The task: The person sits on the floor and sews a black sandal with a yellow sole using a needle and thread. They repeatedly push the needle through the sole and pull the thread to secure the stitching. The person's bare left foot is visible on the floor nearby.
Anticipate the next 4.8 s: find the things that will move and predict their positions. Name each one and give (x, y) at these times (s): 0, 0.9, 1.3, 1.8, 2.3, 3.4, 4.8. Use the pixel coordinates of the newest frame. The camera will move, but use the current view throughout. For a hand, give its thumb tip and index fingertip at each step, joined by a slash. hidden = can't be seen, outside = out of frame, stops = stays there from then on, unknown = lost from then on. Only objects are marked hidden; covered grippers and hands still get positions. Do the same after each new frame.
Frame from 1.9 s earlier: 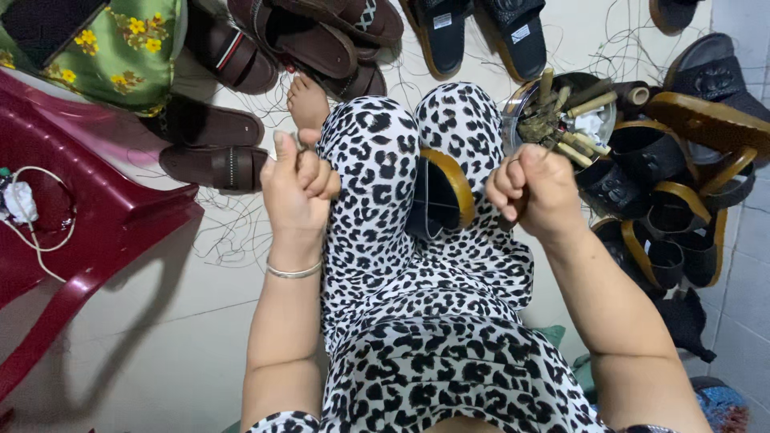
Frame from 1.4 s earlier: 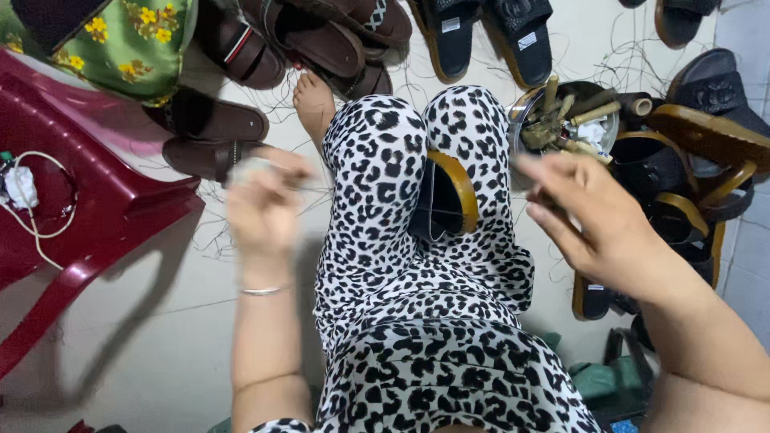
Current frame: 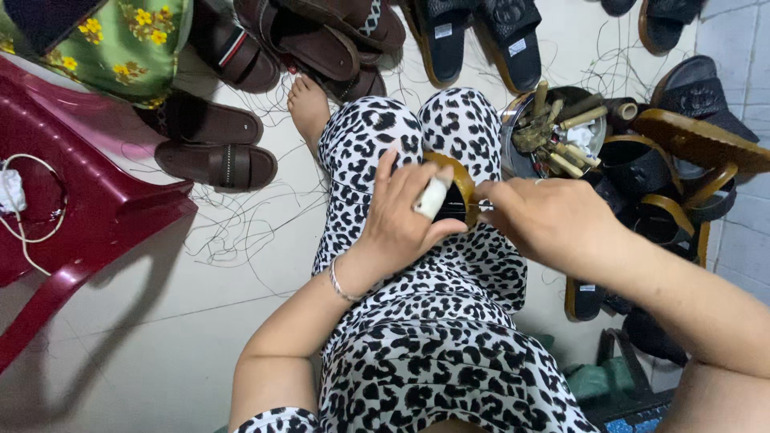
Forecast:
black sandal with yellow sole: (450, 197) (443, 196) (443, 196) (443, 196) (443, 196) (443, 196) (464, 184)
stitching awl needle: (488, 207) (586, 212) (532, 240) hidden hidden (519, 210) (533, 191)
dark sewing thread: hidden (511, 209) (488, 212) hidden hidden (384, 176) hidden
left hand: (469, 221)/(445, 174) (419, 193)/(426, 175) (417, 182)/(403, 215) (377, 198)/(421, 212) (297, 183)/(295, 163) (286, 144)/(324, 138) (484, 212)/(457, 157)
right hand: (487, 207)/(485, 195) (586, 232)/(569, 187) (522, 221)/(516, 244) (525, 171)/(527, 179) (759, 105)/(741, 129) (533, 144)/(519, 191) (574, 219)/(494, 182)

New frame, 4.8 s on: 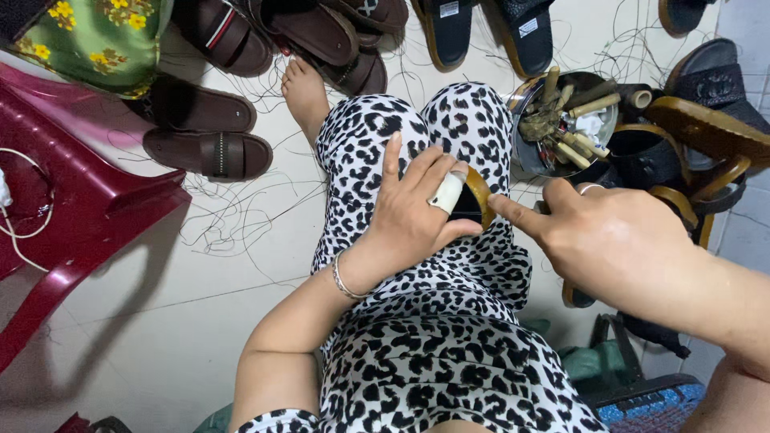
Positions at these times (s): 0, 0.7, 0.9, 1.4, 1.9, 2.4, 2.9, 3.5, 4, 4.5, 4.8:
black sandal with yellow sole: (467, 200) (455, 200) (455, 199) (460, 203) (458, 209) (465, 204) (454, 190) (459, 204) (457, 212) stops
stitching awl needle: (539, 207) (495, 209) (495, 211) (580, 215) (493, 210) (493, 209) (493, 208) (580, 220) (549, 257) (530, 220) (521, 203)
dark sewing thread: hidden (458, 211) (461, 217) hidden hidden hidden (466, 217) (521, 215) (499, 241) (459, 231) (436, 225)
left hand: (487, 232)/(460, 171) (457, 220)/(445, 205) (472, 284)/(484, 255) (444, 205)/(453, 196) (476, 238)/(451, 177) (486, 225)/(463, 173) (457, 260)/(464, 247) (447, 205)/(447, 181) (399, 194)/(397, 170) (428, 246)/(423, 254) (375, 240)/(424, 226)
right hand: (581, 237)/(499, 197) (500, 213)/(494, 199) (500, 214)/(492, 202) (630, 230)/(566, 193) (522, 220)/(489, 204) (544, 219)/(500, 199) (493, 221)/(499, 200) (582, 236)/(551, 187) (516, 250)/(495, 270) (758, 31)/(768, 19) (494, 207)/(475, 172)

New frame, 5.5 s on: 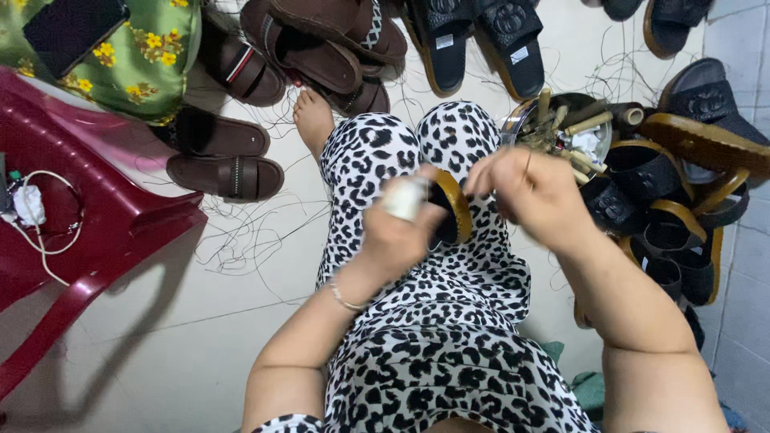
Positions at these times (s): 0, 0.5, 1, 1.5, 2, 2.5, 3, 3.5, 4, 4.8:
black sandal with yellow sole: (448, 208) (441, 204) (442, 189) (446, 182) (445, 175) (445, 174) (447, 183) stops
stitching awl needle: hidden hidden (536, 245) (511, 249) (543, 252) (499, 244) (500, 246) (586, 255) (573, 266) hidden
dark sewing thread: (408, 214) (396, 213) (345, 220) hidden hidden hidden (480, 247) (522, 248) (510, 252) hidden
left hand: (452, 204)/(434, 182) (307, 202)/(331, 225) (294, 201)/(283, 199) (486, 270)/(474, 203) (496, 256)/(478, 194) (486, 258)/(466, 210) (470, 257)/(473, 243) (459, 238)/(467, 227) (479, 251)/(458, 239) (442, 246)/(445, 274)
right hand: (496, 161)/(483, 194) (471, 216)/(464, 172) (496, 234)/(530, 178) (525, 272)/(505, 245) (563, 267)/(509, 235) (503, 247)/(506, 236) (508, 250)/(504, 232) (571, 274)/(556, 215) (536, 266)/(532, 259) (540, 219)/(536, 222)

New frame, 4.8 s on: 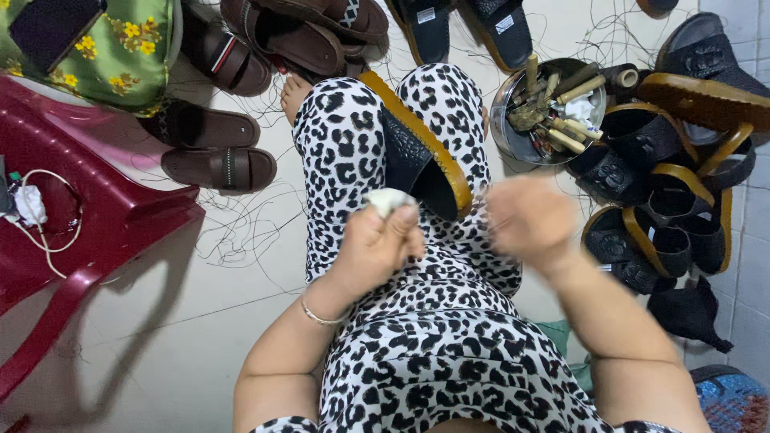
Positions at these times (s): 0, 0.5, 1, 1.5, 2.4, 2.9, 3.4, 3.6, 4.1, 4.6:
black sandal with yellow sole: (420, 150) (420, 150) (420, 150) (420, 150) (415, 136) (420, 146) (415, 142) (418, 145) (412, 144) (412, 144)
stitching awl needle: hidden hidden (510, 209) (536, 200) (513, 202) (485, 203) (515, 207) (564, 215) (521, 231) (524, 229)
dark sewing thread: hidden hidden (470, 200) (292, 184) (390, 198) (455, 206) (490, 208) (506, 209) (478, 220) (446, 206)
left hand: (413, 206)/(419, 236) (347, 198)/(382, 194) (313, 162)/(349, 160) (242, 160)/(248, 177) (471, 217)/(447, 157) (440, 220)/(434, 213) (454, 214)/(458, 194) (437, 194)/(440, 179) (413, 186)/(414, 193) (419, 220)/(441, 191)
right hand: (517, 177)/(512, 180) (483, 220)/(470, 190) (521, 152)/(511, 193) (523, 216)/(502, 161) (535, 216)/(482, 189) (493, 206)/(501, 203) (519, 219)/(493, 195) (571, 229)/(550, 187) (495, 247)/(481, 260) (477, 202)/(472, 208)

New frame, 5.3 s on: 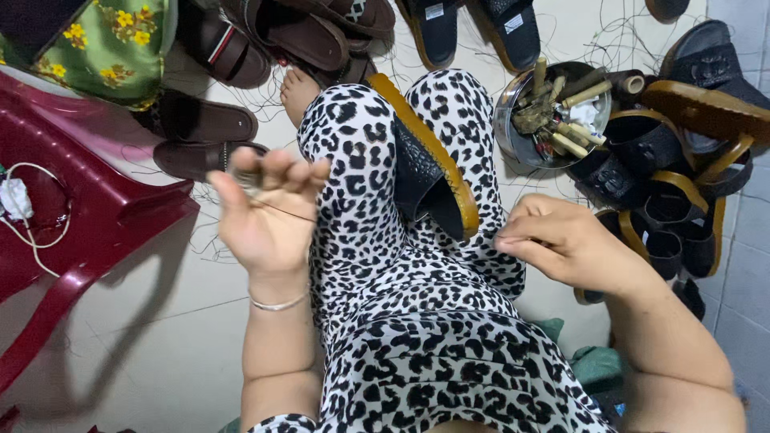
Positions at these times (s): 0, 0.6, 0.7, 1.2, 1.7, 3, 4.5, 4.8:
black sandal with yellow sole: (428, 161) (428, 161) (428, 161) (428, 161) (427, 145) (430, 158) (429, 164) (429, 164)
stitching awl needle: (539, 244) (535, 248) (555, 219) (489, 218) (528, 213) (575, 219) (558, 232) (517, 224)
dark sewing thread: (291, 213) (490, 233) (475, 231) (417, 221) hidden (510, 219) (393, 215) (394, 209)
left hand: (220, 176)/(256, 155) (477, 233)/(466, 197) (438, 240)/(445, 215) (306, 174)/(289, 155) (480, 234)/(453, 169) (436, 204)/(444, 176) (256, 171)/(291, 160) (312, 170)/(351, 166)
right hand: (498, 243)/(491, 246) (489, 238)/(488, 240) (499, 228)/(499, 194) (520, 232)/(482, 204) (556, 227)/(489, 203) (553, 234)/(533, 188) (519, 227)/(499, 245) (535, 143)/(529, 187)

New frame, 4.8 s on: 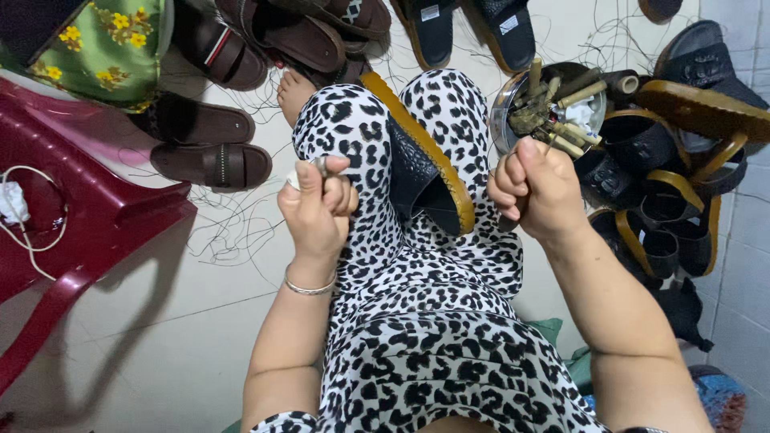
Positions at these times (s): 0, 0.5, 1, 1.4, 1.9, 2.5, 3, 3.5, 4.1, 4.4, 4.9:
black sandal with yellow sole: (423, 159) (422, 162) (411, 134) (424, 151) (417, 147) (418, 144) (416, 144) (419, 152) stops
stitching awl needle: (510, 218) (494, 207) (478, 197) (542, 173) (475, 229) (513, 228) (466, 227) (473, 227) (563, 228) (509, 267) hidden
dark sewing thread: (391, 204) (399, 208) hidden hidden hidden hidden hidden (449, 234) (498, 234) (477, 240) (443, 227)
left hand: (310, 168)/(349, 164) (282, 191)/(302, 213) (431, 236)/(409, 210) (347, 219)/(325, 237) (457, 250)/(429, 182) (468, 244)/(437, 182) (463, 238)/(440, 180) (446, 271)/(456, 252) (435, 221)/(438, 195) (436, 216)/(441, 200) (421, 234)/(423, 222)
right hand: (526, 138)/(521, 181) (431, 185)/(431, 156) (457, 185)/(448, 166) (511, 179)/(522, 123) (504, 247)/(474, 219) (533, 242)/(480, 221) (471, 232)/(481, 221) (478, 229)/(474, 219) (535, 246)/(516, 207) (489, 239)/(501, 274) (520, 187)/(520, 196)

